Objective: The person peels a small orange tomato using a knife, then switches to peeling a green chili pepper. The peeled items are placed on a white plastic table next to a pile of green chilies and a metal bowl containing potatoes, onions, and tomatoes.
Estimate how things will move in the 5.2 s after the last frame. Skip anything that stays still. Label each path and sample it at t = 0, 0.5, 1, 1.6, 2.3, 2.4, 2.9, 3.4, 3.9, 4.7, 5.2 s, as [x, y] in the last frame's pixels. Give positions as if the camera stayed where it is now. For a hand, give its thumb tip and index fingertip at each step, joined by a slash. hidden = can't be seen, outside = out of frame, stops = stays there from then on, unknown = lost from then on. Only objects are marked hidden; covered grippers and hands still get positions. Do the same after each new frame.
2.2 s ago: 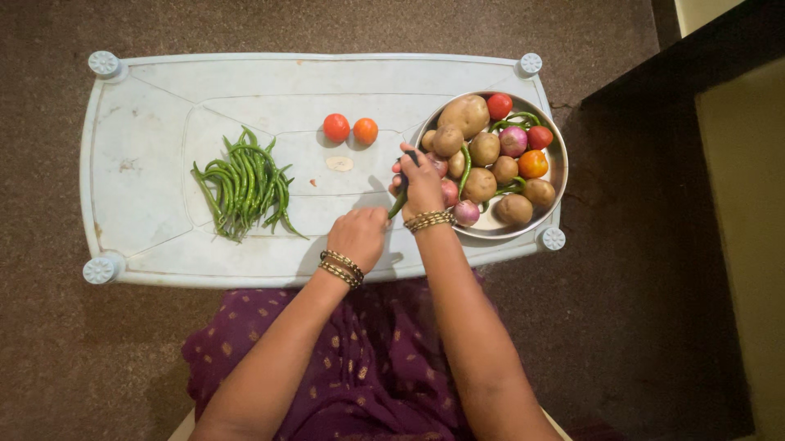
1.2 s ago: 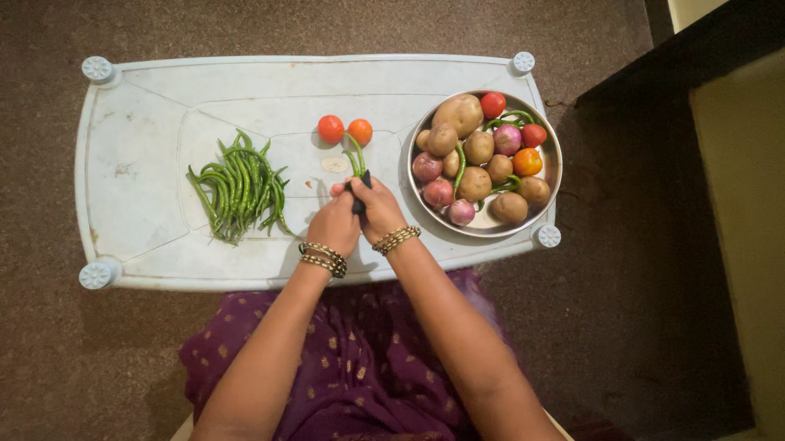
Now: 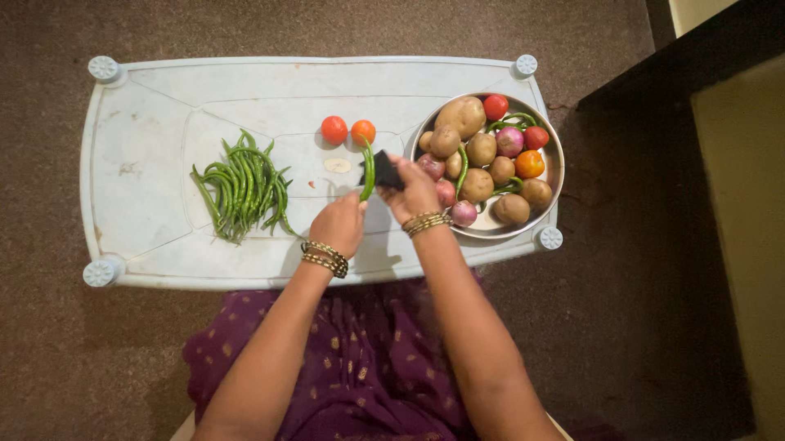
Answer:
pair of green chilies: [369, 172] [362, 163] [368, 169] [354, 177] [377, 163] [377, 164] [371, 159] [358, 163] [366, 163] [387, 165] [352, 164]
small black cloth: [385, 172] [397, 166] [368, 191] [356, 196] [377, 197] [375, 194] [372, 186] [366, 184] [377, 177] [390, 188] [361, 191]
left hand: [364, 205]/[356, 207] [362, 197]/[352, 202] [360, 214]/[359, 208] outside/[576, 440] [351, 214]/[346, 202] [360, 212]/[360, 205] [365, 201]/[365, 200] [358, 203]/[360, 200] [372, 207]/[366, 203] [379, 211]/[380, 216] [351, 203]/[350, 197]
right hand: [402, 159]/[389, 156] [409, 159]/[410, 149] [367, 189]/[370, 185] [360, 199]/[357, 191] [379, 186]/[384, 168] [377, 185]/[383, 163] [374, 178]/[373, 156] [358, 189]/[354, 182] [368, 179]/[367, 166] [393, 159]/[389, 149] [350, 186]/[344, 183]

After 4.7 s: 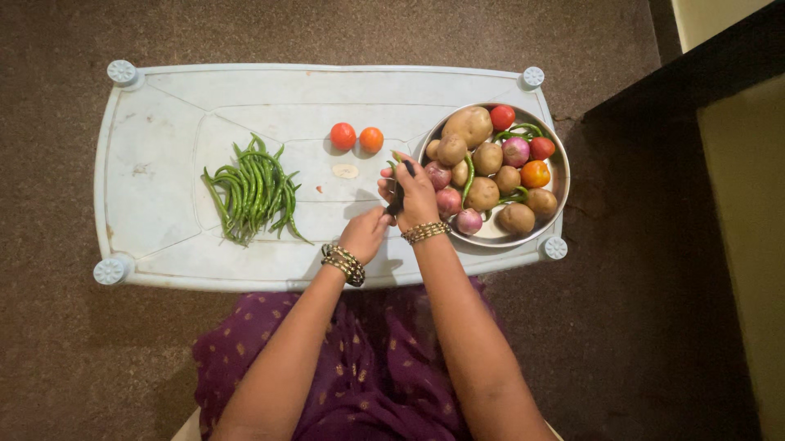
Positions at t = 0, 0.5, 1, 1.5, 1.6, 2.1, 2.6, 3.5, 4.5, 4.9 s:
pair of green chilies: [395, 172] [361, 170] [383, 172] [398, 198] [399, 198] [403, 198] [390, 187] [353, 167] [404, 196] [383, 185]
small black cloth: [397, 195] [370, 197] [384, 187] [402, 188] [403, 188] [418, 184] [415, 183] [364, 194] [415, 172] [420, 175]
left hand: [387, 216]/[387, 221] [359, 209]/[358, 203] [375, 214]/[369, 217] [387, 219]/[377, 222] [387, 219]/[378, 222] [391, 224]/[380, 226] [384, 219]/[372, 223] [356, 207]/[355, 205] [390, 224]/[381, 227] [375, 215]/[367, 219]
right hand: [401, 166]/[397, 157] [359, 191]/[353, 189] [377, 178]/[372, 174] [397, 167]/[390, 163] [400, 165]/[394, 161] [430, 162]/[422, 159] [428, 161]/[430, 150] [351, 194]/[349, 185] [416, 162]/[410, 157] [434, 164]/[430, 154]

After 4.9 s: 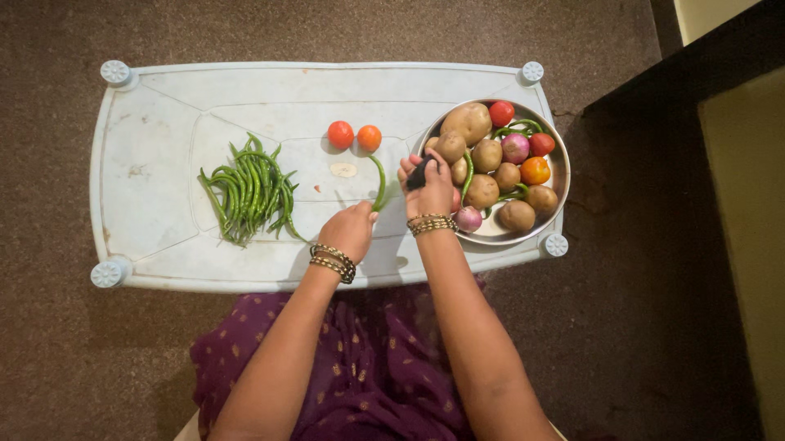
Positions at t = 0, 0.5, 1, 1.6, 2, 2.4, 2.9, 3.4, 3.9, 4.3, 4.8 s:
pair of green chilies: [381, 183] [361, 168] [381, 171] [400, 191] [352, 162] [375, 164] [404, 199] [362, 163] [373, 169] [391, 182] [405, 190]
small black cloth: [418, 173] [362, 195] [378, 192] [417, 173] [414, 177] [411, 180] [407, 185] [396, 180] [370, 191] [388, 191] [419, 171]
left hand: [374, 213]/[366, 217] [355, 205]/[353, 205] [375, 210]/[367, 214] [385, 221]/[376, 224] [357, 200]/[356, 201] [371, 207]/[370, 209] [392, 223]/[383, 226] [363, 195]/[355, 201] [361, 205]/[359, 205] [381, 212]/[372, 215] [389, 222]/[378, 224]
right hand: [433, 161]/[428, 151] [355, 189]/[351, 185] [377, 175]/[370, 169] [434, 155]/[413, 155] [355, 190]/[348, 182] [372, 185]/[364, 180] [410, 164]/[405, 157] [407, 165]/[402, 158] [366, 181]/[361, 177] [389, 165]/[384, 160] [431, 152]/[419, 148]

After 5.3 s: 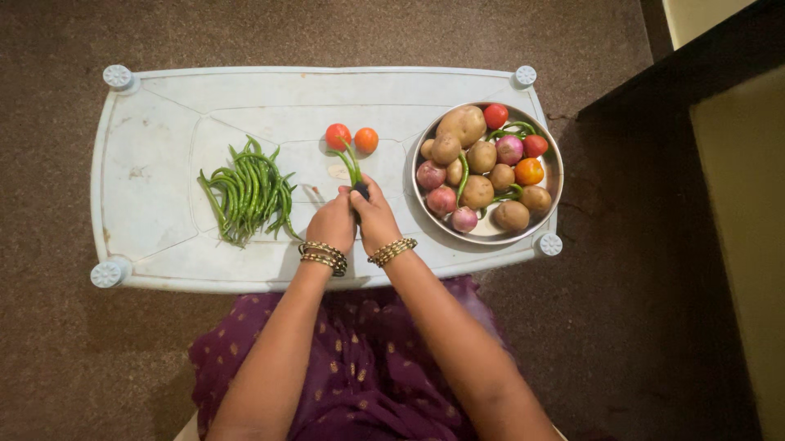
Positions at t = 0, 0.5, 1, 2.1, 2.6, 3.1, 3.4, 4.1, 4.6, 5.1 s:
pair of green chilies: [353, 169] [380, 173] [403, 196] [369, 172] [384, 185] [398, 191] [373, 175] [388, 185] [406, 195] [365, 158]
small black cloth: [361, 192] [386, 180] [414, 175] [369, 193] [385, 193] [413, 178] [365, 193] [388, 186] [409, 176] [369, 177]
left hand: [350, 203]/[349, 201] [374, 215]/[368, 218] [387, 226]/[377, 228] [362, 208]/[355, 214] [374, 214]/[366, 217] [382, 220]/[372, 221] [370, 208]/[362, 213] [375, 212]/[365, 215] [383, 224]/[373, 225] [362, 205]/[354, 211]
right hand: [354, 193]/[354, 175] [379, 177]/[379, 163] [417, 156]/[413, 150] [364, 181]/[358, 172] [383, 169]/[380, 161] [424, 154]/[411, 154] [374, 174]/[358, 182] [387, 169]/[381, 161] [415, 158]/[410, 158] [380, 174]/[383, 159]

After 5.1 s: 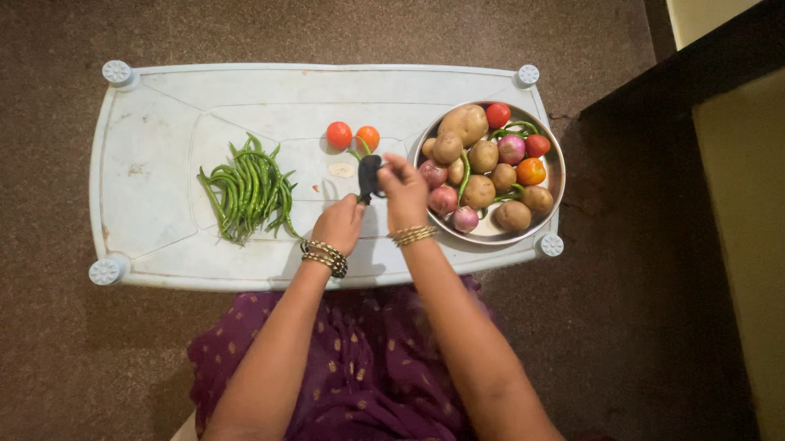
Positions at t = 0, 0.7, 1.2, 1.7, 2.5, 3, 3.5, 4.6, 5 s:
pair of green chilies: [365, 157] [348, 155] [353, 166] [353, 156] [366, 169] [380, 160] [396, 188] [374, 170] [389, 196]
small black cloth: [369, 176] [349, 181] [375, 178] [361, 182] [362, 191] [378, 182] [409, 166] [379, 187] [398, 184]
left hand: [362, 205]/[354, 210] [350, 201]/[345, 204] [353, 200]/[349, 204] [354, 204]/[350, 207] [352, 214]/[352, 215] [368, 210]/[364, 214] [380, 219]/[371, 221] [364, 210]/[361, 214] [379, 217]/[372, 220]
right hand: [381, 173]/[383, 159] [365, 192]/[365, 185] [398, 180]/[396, 167] [383, 188]/[380, 168] [359, 185]/[353, 192] [378, 173]/[371, 170] [425, 153]/[415, 151] [374, 172]/[371, 170] [400, 159]/[394, 151]

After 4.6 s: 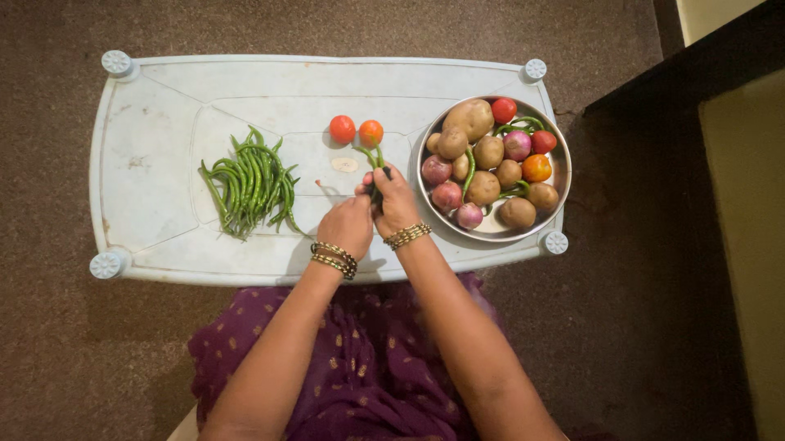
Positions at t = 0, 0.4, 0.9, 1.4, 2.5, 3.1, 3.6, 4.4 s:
pair of green chilies: [377, 165] [392, 192] [393, 181] [360, 165] [400, 191] [364, 163] [379, 159] [396, 197]
small black cloth: [381, 183] [401, 180] [410, 175] [364, 190] [409, 181] hidden hidden hidden
left hand: [366, 206]/[363, 210] [381, 213]/[374, 216] [381, 212]/[372, 214] [355, 202]/[350, 202] [387, 220]/[378, 222] [358, 212]/[353, 207] [370, 209]/[368, 208] [386, 217]/[374, 220]
right hand: [377, 168]/[373, 166] [404, 155]/[397, 146] [421, 153]/[414, 149] [358, 187]/[355, 174] [418, 154]/[409, 149] [355, 191]/[346, 186] [372, 177]/[364, 173] [403, 160]/[397, 156]

